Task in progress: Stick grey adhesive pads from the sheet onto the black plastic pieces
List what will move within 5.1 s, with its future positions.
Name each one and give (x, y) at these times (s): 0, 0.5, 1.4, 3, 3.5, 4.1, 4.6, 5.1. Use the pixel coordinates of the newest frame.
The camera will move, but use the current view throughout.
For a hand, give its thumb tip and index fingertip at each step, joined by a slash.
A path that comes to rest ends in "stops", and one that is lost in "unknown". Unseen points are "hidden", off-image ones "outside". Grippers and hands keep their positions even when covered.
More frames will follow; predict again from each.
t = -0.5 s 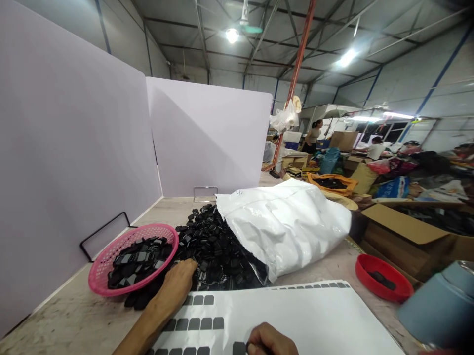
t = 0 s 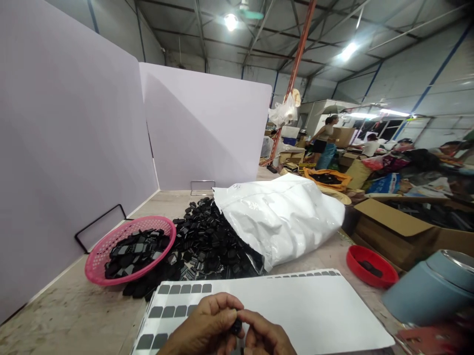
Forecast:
grey adhesive pad: hidden (246, 335) (241, 326) hidden hidden hidden hidden hidden
grey adhesive pad: hidden hidden hidden (215, 311) (239, 317) (240, 320) (232, 345) (246, 314)
black plastic piece: hidden hidden hidden hidden hidden hidden (236, 308) (244, 321)
left hand: (239, 315)/(240, 310) (243, 345)/(240, 315) (252, 346)/(245, 321) unknown

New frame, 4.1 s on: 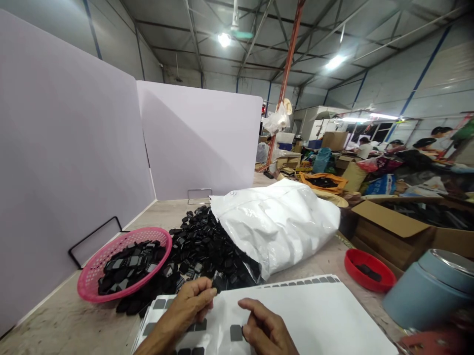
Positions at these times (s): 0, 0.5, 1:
grey adhesive pad: (236, 333) outside (242, 327)
black plastic piece: hidden (231, 320) (240, 334)
left hand: (219, 287)/(209, 300) (237, 336)/(235, 307) (241, 350)/(238, 324)
right hand: (243, 328)/(236, 307) outside/(225, 321) (259, 327)/(248, 317)

